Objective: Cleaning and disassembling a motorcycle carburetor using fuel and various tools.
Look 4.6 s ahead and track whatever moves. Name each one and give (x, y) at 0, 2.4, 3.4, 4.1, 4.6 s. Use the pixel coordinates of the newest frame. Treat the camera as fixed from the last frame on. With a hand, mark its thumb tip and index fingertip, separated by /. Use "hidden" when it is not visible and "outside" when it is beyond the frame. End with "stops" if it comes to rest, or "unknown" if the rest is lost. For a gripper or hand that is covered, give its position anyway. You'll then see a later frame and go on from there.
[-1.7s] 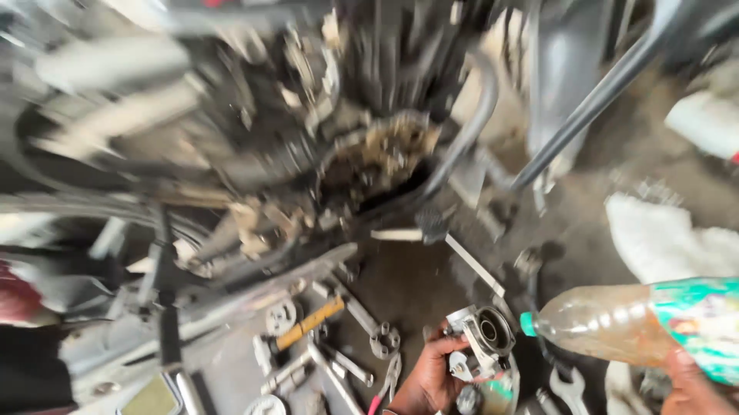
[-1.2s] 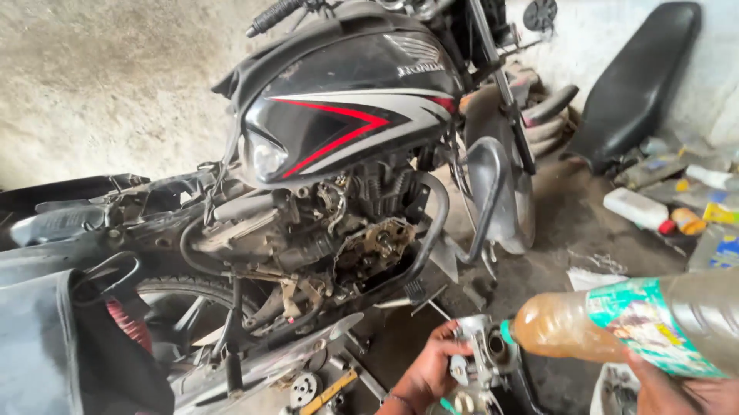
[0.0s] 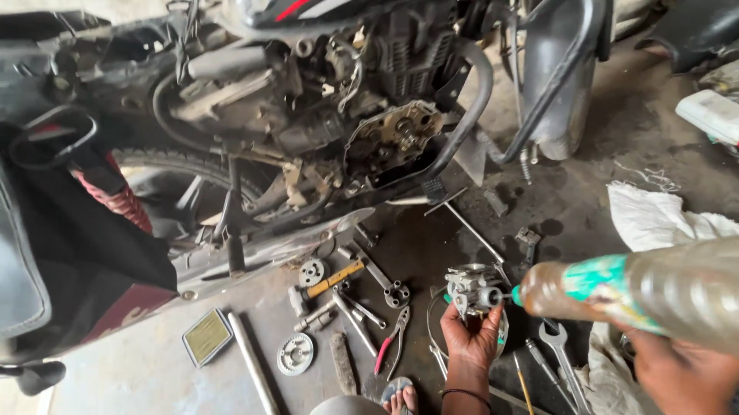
plastic fuel bottle with green cap: (635, 290) (605, 279) (592, 291) (582, 283) (576, 282)
silver carburetor body: (475, 292) (493, 311) (484, 317) (487, 316) (491, 316)
left hand: (459, 292)/(469, 283) (495, 336)/(482, 286) (497, 335)/(468, 281) stops
right hand: (617, 310)/(628, 291) (605, 303)/(605, 286) (589, 312)/(587, 293) (580, 306)/(582, 291) (572, 305)/(574, 290)

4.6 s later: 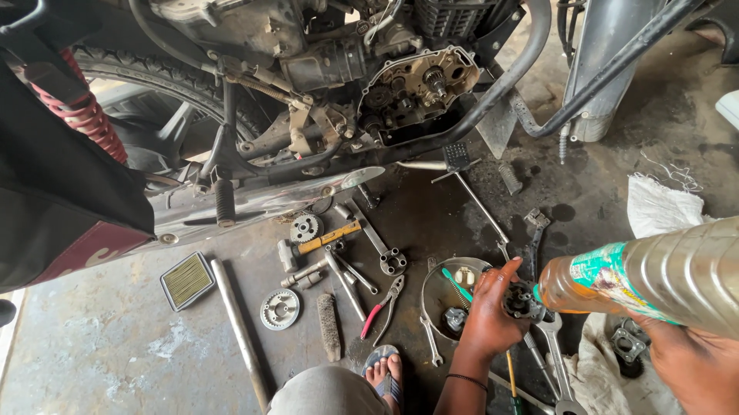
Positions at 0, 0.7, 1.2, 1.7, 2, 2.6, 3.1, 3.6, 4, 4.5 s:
plastic fuel bottle with green cap: (641, 279) (647, 274) (664, 283) (673, 306) (671, 308) (667, 315) (657, 320) (657, 318) (654, 320) (654, 305)
silver carburetor body: (521, 301) (519, 301) (513, 296) (496, 293) (503, 292) (486, 278) (487, 272) (493, 273) (494, 274) (496, 278)
left hand: (528, 319)/(519, 261) (532, 317)/(516, 258) (513, 302)/(476, 249) (472, 284)/(488, 276) (481, 282)/(497, 279) (469, 283)/(502, 279) (474, 271)/(496, 271) (469, 268)/(514, 272) (472, 269)/(517, 279) (472, 272)/(519, 281)
right hand: (631, 304)/(637, 287) (639, 301)/(643, 286) (662, 310)/(658, 293) (664, 334)/(655, 317) (677, 335)/(655, 316) (652, 341)/(688, 325) (649, 351)/(660, 330) (637, 336)/(671, 328) (646, 346)/(684, 320) (646, 328)/(662, 313)

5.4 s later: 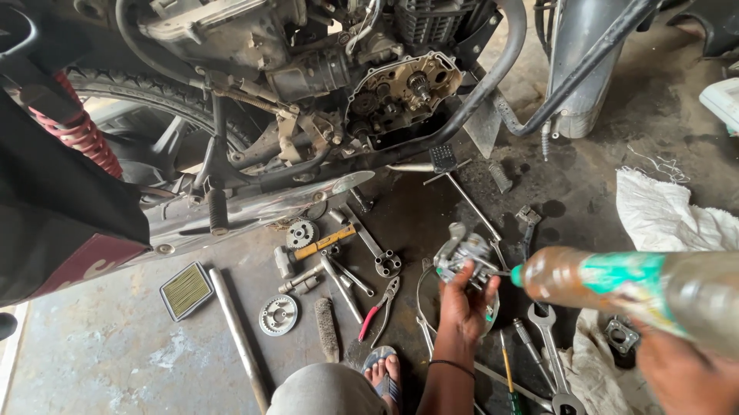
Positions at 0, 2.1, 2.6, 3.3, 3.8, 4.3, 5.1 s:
plastic fuel bottle with green cap: (647, 288) outside hidden hidden hidden (587, 337) (535, 302)
silver carburetor body: (465, 261) (539, 245) (484, 289) outside hidden hidden hidden
small metal carburetor float bowl: (453, 320) (453, 320) (453, 320) (453, 320) (453, 320) (445, 316) (431, 309)
left hand: (466, 263)/(469, 264) (529, 266)/(521, 230) (495, 302)/(486, 278) outside (433, 381)/(425, 369) (450, 339)/(445, 330) (418, 301)/(434, 302)
right hand: (669, 341)/(633, 327) outside/(700, 412) outside outside (615, 396)/(608, 404) (646, 355)/(627, 361) (494, 345)/(494, 342)

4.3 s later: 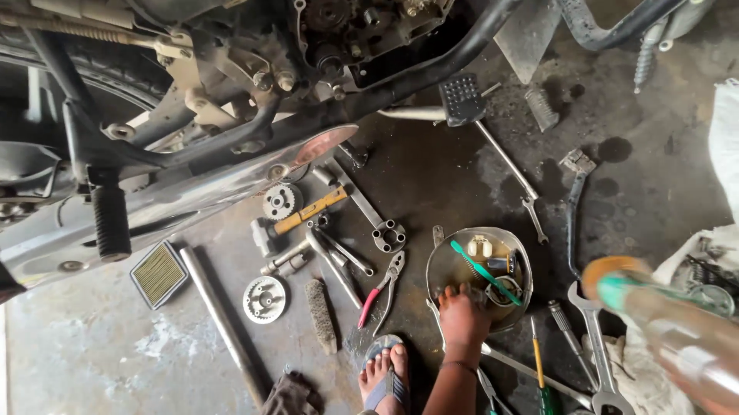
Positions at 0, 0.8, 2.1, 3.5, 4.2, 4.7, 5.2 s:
plastic fuel bottle with green cap: (670, 323) (601, 278) stops
small metal carburetor float bowl: (475, 290) (452, 282) (438, 281) (467, 287) (492, 298) stops
green toothbrush: (485, 273) (485, 273) (471, 289) (510, 318) (498, 321) (522, 318) (520, 311)
left hand: (475, 306)/(469, 294) (435, 268)/(456, 270) (418, 267)/(440, 270) (451, 269)/(465, 269) (476, 277)/(488, 275) (472, 281)/(492, 285) (486, 282)/(507, 291)
right hand: outside/(713, 341) (531, 314)/(531, 309) (474, 311)/(485, 301) (526, 352)/(522, 325) (513, 377)/(507, 344) (565, 373)/(533, 334) (567, 378)/(535, 332)

